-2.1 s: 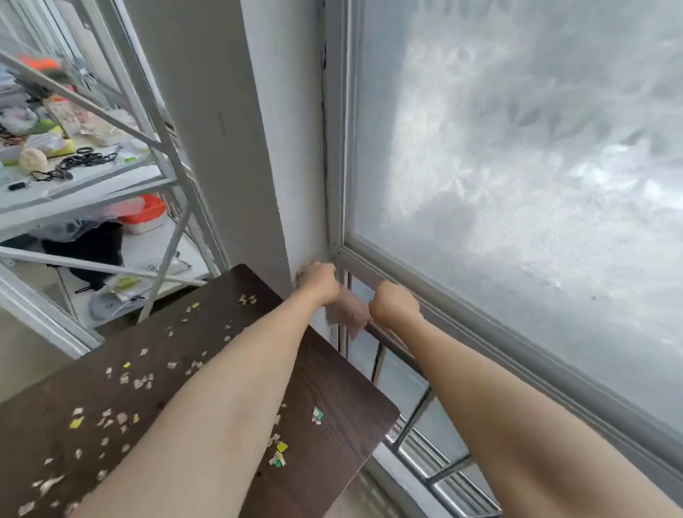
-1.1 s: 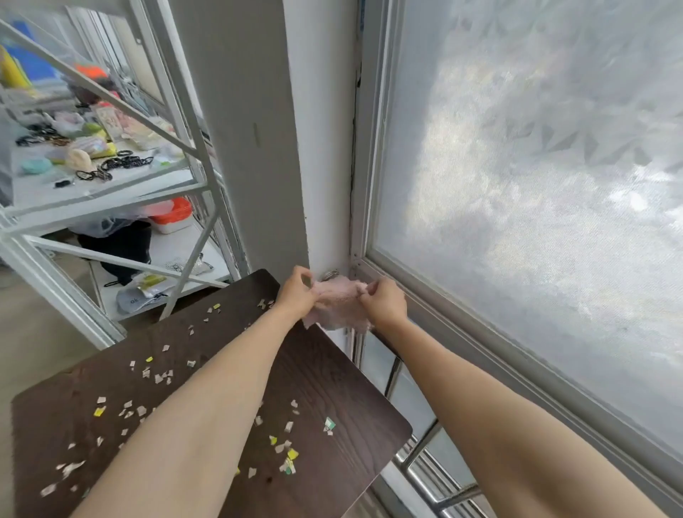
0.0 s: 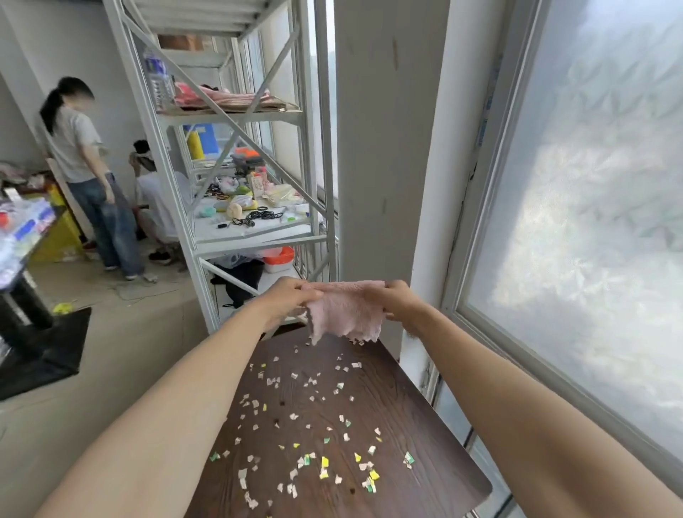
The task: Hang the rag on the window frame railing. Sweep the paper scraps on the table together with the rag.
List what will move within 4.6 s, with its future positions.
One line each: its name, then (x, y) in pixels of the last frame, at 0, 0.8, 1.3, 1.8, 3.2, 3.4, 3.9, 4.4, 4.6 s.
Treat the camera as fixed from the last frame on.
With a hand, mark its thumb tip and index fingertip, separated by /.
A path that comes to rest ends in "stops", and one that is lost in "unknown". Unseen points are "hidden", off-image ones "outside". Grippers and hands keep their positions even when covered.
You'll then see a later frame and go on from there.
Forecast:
pink rag: (346, 310) (341, 288) (332, 318) (320, 364) (353, 324) (352, 327) (304, 351) (313, 326) (320, 322)
colored paper scraps: (309, 433) (309, 433) (309, 433) (309, 433) (309, 433) (309, 433) (289, 440) (292, 421) (293, 423)
left hand: (322, 296)/(315, 301) (318, 306)/(320, 288) (306, 321)/(307, 308) (292, 349)/(301, 330) (267, 338)/(268, 330) (230, 355)/(233, 348) (225, 368)/(229, 356) stops
right hand: (366, 287)/(370, 303) (364, 301)/(355, 288) (357, 298)/(345, 312) (308, 359)/(321, 365) (367, 326)/(363, 326) (368, 338)/(362, 333) (322, 363)/(313, 355) (325, 333)/(321, 329) (330, 328)/(329, 324)

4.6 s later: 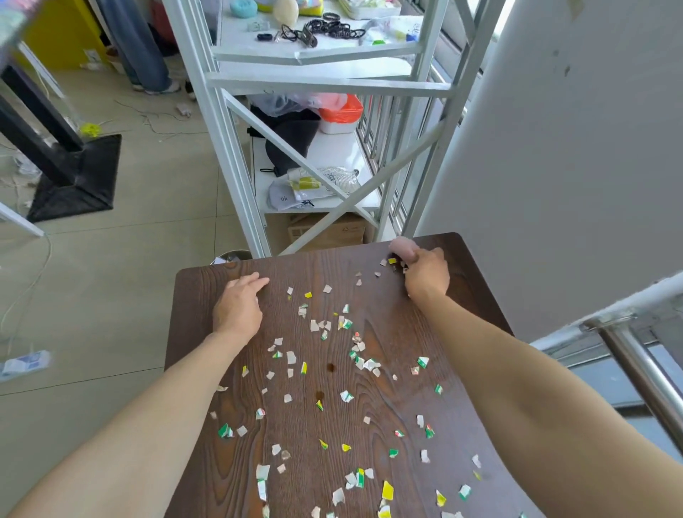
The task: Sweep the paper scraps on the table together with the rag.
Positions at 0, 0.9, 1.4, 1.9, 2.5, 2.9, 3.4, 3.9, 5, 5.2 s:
pink rag: (404, 250) (319, 278) (258, 303) (245, 346) (202, 420) (291, 329) (282, 380) (366, 331) (403, 379) (371, 385)
colored paper scraps: (341, 393) (319, 393) (300, 417) (303, 423) (305, 427) (311, 438) (301, 438) (315, 457) stops
left hand: (247, 293)/(262, 273) (230, 299)/(242, 285) (193, 321)/(202, 301) (193, 330)/(203, 308) (180, 343)/(201, 322) (217, 340)/(228, 320) (214, 337)/(232, 319) (254, 327)/(267, 313) (301, 334)/(313, 318) (303, 334)/(314, 316)
right hand: (420, 264)/(418, 255) (338, 285)/(331, 275) (283, 311)/(265, 302) (271, 334)/(256, 335) (234, 403)/(210, 418) (319, 321)/(299, 321) (318, 399)/(291, 379) (394, 336)/(373, 327) (424, 410)/(409, 381) (390, 413)/(376, 383)

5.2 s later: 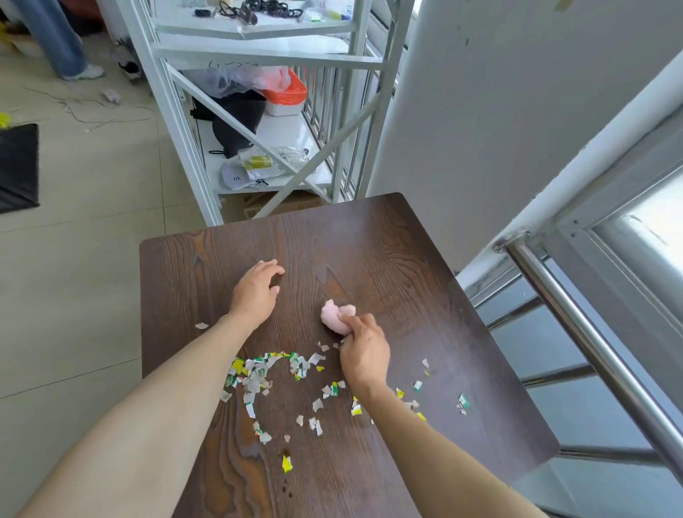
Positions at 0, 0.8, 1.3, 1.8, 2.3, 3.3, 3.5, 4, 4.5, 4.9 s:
pink rag: (337, 317) (346, 330) (434, 324) (420, 351) (445, 359) (347, 352) (327, 346) (375, 384) (324, 373) (256, 344)
colored paper scraps: (297, 382) (304, 383) (315, 382) (328, 392) (332, 396) (307, 382) (298, 382) (291, 381) (270, 377) (240, 366)
left hand: (273, 285)/(282, 269) (289, 298)/(303, 285) (301, 298)/(309, 284) (356, 322)/(367, 303) (350, 329)/(370, 309) (309, 315)/(333, 307) (311, 308)/(331, 303) (240, 352)/(258, 335) (195, 425)/(198, 391) (195, 423)/(194, 390)
right hand: (355, 336)/(342, 316) (362, 351)/(351, 333) (451, 335)/(445, 329) (431, 371)/(431, 354) (455, 378)/(459, 375) (347, 389)/(349, 353) (334, 378)/(324, 357) (385, 406)/(381, 389) (320, 396)/(329, 370) (267, 361)/(262, 347)

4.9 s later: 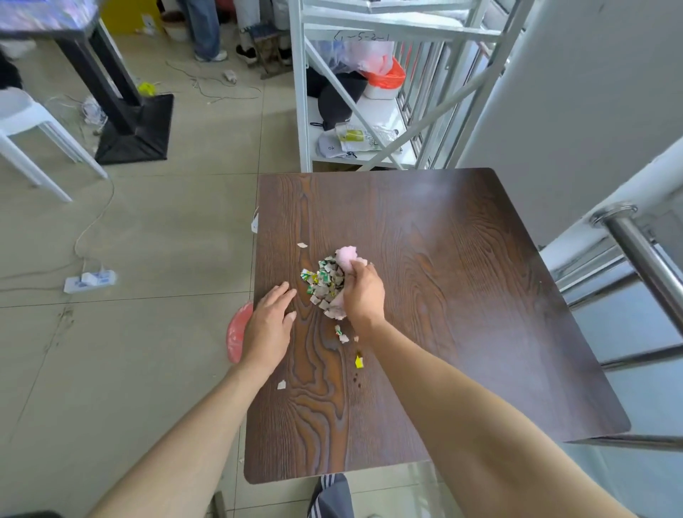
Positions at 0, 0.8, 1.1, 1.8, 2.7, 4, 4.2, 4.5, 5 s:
pink rag: (347, 262) (345, 306) (338, 309) (305, 345) (361, 309) (324, 229) (295, 232) (301, 237) (293, 247)
colored paper scraps: (324, 285) (324, 277) (323, 277) (321, 271) (321, 271) (321, 271) (303, 270) (296, 271) (283, 269)
left hand: (291, 311)/(293, 287) (288, 314)/(291, 288) (283, 311)/(290, 285) (244, 321)/(263, 303) (274, 326)/(275, 311) (292, 331)/(287, 310) (292, 330)/(287, 309) (290, 329)/(286, 308) (287, 341)/(286, 318)
right hand: (354, 276)/(350, 267) (352, 319)/(354, 304) (348, 310)/(352, 300) (306, 355)/(316, 348) (372, 309)/(380, 302) (337, 244)/(330, 232) (316, 244)/(300, 233) (320, 243)/(306, 236) (310, 272)/(299, 243)

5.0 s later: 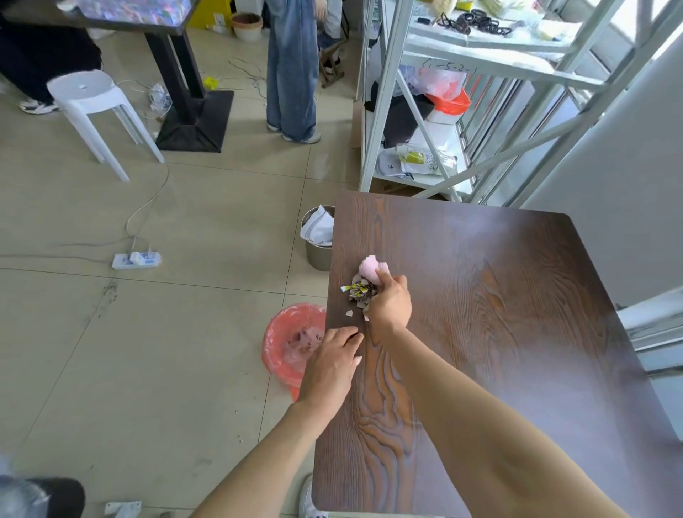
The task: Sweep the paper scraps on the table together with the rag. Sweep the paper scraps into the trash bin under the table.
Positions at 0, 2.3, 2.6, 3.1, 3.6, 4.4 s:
pink rag: (371, 270) (308, 279) (318, 273) (333, 291) (324, 304) (339, 281)
colored paper scraps: (360, 292) (304, 343) stops
left hand: (360, 366)/(360, 342) (354, 357)/(361, 337) (356, 355)/(360, 326) (291, 299)/(291, 298) (315, 277)/(321, 275) (313, 277)/(316, 273)
right hand: (386, 298)/(377, 267) (319, 272)/(324, 268) (327, 266)/(332, 270) (337, 276)/(336, 277) (332, 285)/(333, 285) (349, 265)/(348, 265)

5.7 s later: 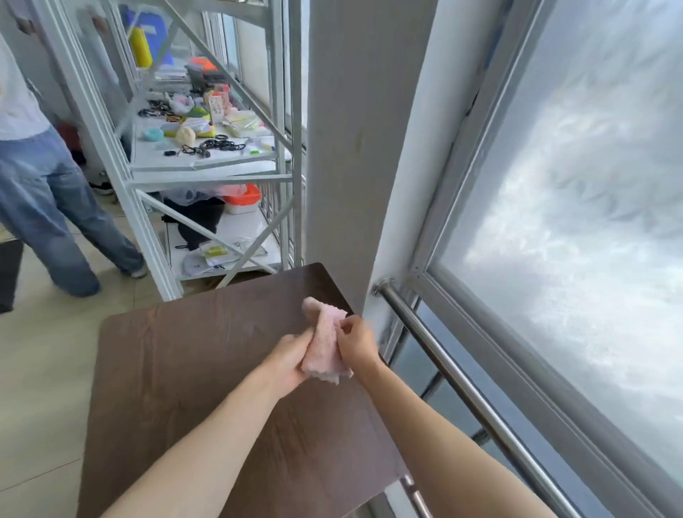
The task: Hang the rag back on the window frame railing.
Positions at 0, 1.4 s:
pink rag: (326, 342) (416, 327)
left hand: (325, 324)/(336, 339) (405, 313)/(419, 299)
right hand: (336, 324)/(335, 336) (419, 325)/(424, 303)

